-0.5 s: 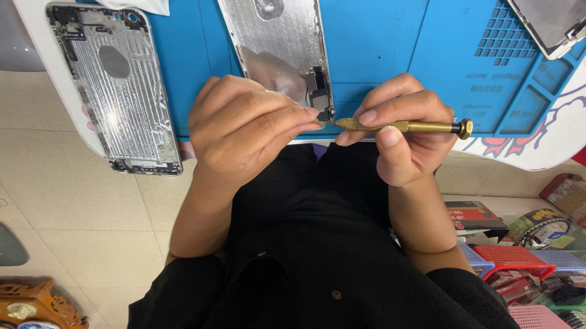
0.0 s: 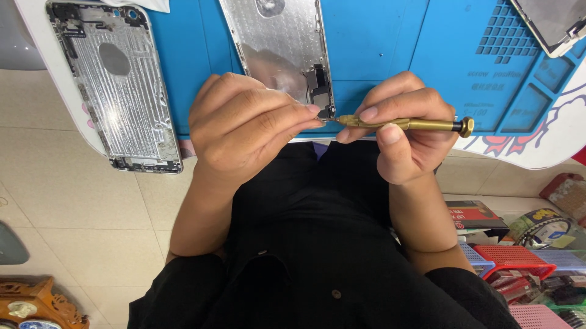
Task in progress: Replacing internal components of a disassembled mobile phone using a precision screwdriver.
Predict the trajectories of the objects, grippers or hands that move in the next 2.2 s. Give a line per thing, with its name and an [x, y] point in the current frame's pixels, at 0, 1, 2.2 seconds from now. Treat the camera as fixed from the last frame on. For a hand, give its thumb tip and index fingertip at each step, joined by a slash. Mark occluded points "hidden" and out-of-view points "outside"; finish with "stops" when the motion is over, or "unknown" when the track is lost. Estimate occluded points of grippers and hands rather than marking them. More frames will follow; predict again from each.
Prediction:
left hand: [325, 121]/[312, 109] [310, 97]/[314, 84] [313, 120]/[321, 101]
right hand: [391, 122]/[375, 110] [378, 132]/[383, 118] [392, 132]/[389, 113]

